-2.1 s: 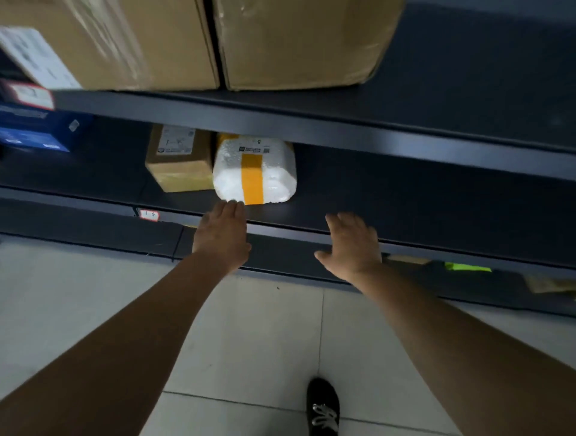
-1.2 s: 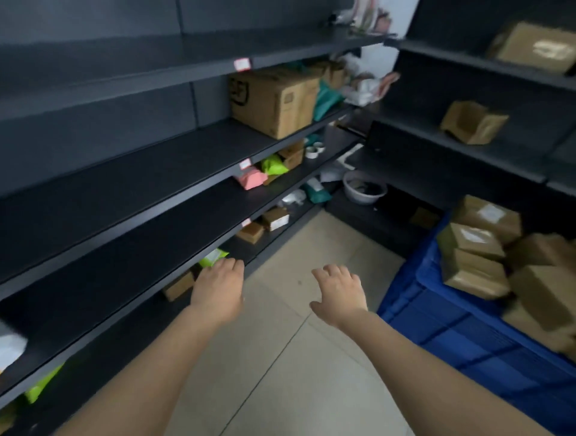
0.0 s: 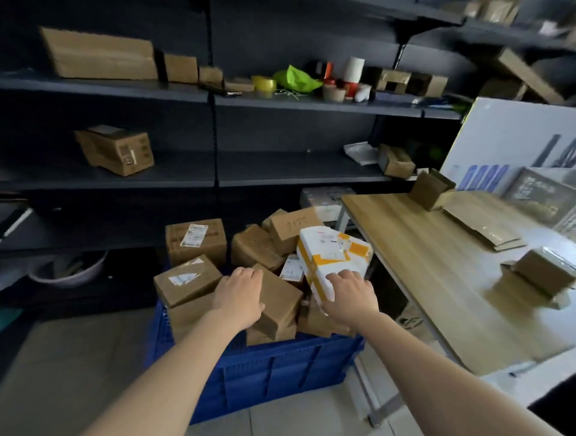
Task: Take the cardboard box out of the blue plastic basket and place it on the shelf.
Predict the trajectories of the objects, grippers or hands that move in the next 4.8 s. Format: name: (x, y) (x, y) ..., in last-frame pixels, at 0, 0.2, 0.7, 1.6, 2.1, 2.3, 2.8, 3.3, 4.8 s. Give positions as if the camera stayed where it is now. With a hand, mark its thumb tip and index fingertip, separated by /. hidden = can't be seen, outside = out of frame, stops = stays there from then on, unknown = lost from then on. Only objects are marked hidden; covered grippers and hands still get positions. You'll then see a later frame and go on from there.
long white foam box with orange tape: (324, 261) (324, 261) (331, 266) (265, 287) outside hidden hidden hidden hidden
left hand: (267, 298)/(261, 263) (302, 283)/(293, 258) (334, 277)/(323, 268) (285, 334)/(263, 309) unknown
right hand: (318, 298)/(326, 277) (342, 282)/(348, 263) (343, 277)/(352, 264) (310, 313)/(302, 283) outside unknown

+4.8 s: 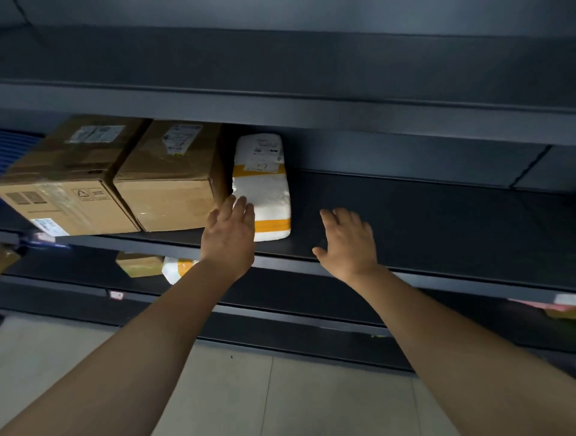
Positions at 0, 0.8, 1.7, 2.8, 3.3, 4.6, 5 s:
left hand: (251, 239)/(248, 197) outside unknown

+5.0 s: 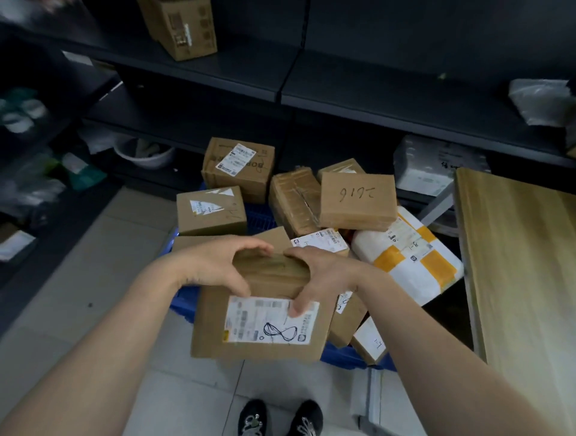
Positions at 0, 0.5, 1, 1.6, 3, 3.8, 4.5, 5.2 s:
cardboard box with a large 8 on its label: (265, 307) (226, 305) (139, 417) outside outside outside outside outside
left hand: (252, 298)/(278, 249) (212, 288)/(152, 240) (133, 416)/(121, 339) outside outside outside outside outside
right hand: (291, 310)/(283, 254) (242, 301)/(255, 255) (162, 368)/(129, 296) outside outside outside outside outside

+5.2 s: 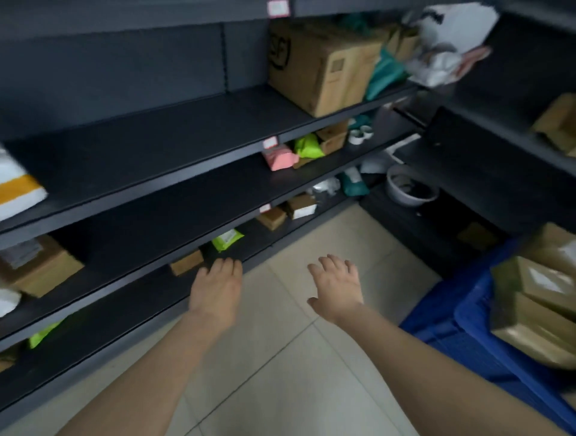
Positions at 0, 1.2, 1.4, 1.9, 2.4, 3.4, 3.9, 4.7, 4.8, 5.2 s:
cardboard box marked 1-8: hidden outside outside outside outside outside (566, 287) (301, 277) (274, 271) (181, 250)
left hand: (230, 295)/(237, 255) outside outside outside outside outside (518, 297)/(503, 288) (279, 297)/(240, 283) (254, 290)/(215, 278) (175, 269)/(146, 259)
right hand: (306, 294)/(308, 263) outside outside outside outside outside outside/(562, 273) (315, 269)/(305, 236) (287, 262)/(278, 231) (198, 249)/(193, 224)

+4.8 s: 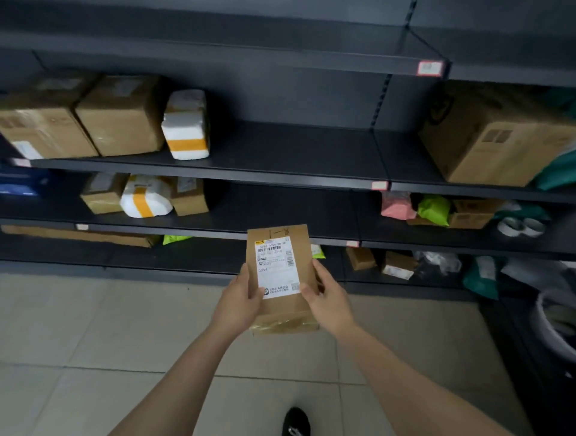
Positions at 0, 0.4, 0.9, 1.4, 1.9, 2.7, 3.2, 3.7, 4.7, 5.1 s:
cardboard box marked 1-8: (282, 279) (246, 229) (229, 204) (223, 194) stops
left hand: (262, 284)/(245, 257) (237, 239)/(226, 222) (224, 222)/(221, 199) (217, 205)/(213, 193) (219, 216)/(211, 197) (290, 262)/(303, 243) (478, 411)/(517, 388) outside unknown
right hand: (302, 283)/(315, 254) (259, 235)/(269, 216) (237, 222)/(240, 202) (234, 204)/(234, 191) (242, 217)/(246, 198) (333, 292)/(349, 271) outside outside unknown

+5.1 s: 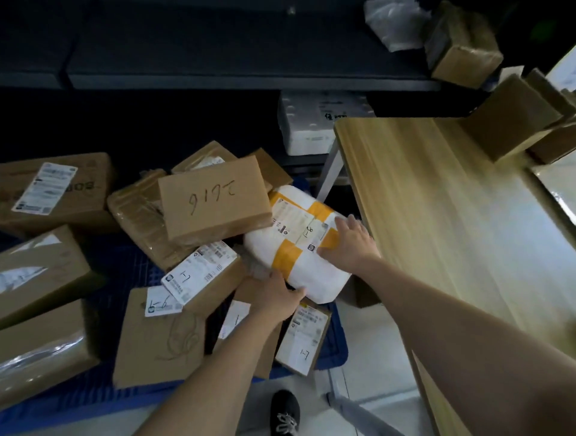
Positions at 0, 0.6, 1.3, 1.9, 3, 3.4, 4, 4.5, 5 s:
wide white foam box with crossed orange tape: (301, 243) (304, 259) (297, 332) (226, 416) hidden hidden hidden hidden hidden
left hand: (306, 285)/(289, 269) (302, 265)/(290, 276) (269, 347)/(248, 347) outside unknown
right hand: (317, 249)/(338, 215) (315, 233)/(341, 230) (302, 313)/(341, 304) outside/(296, 434) unknown

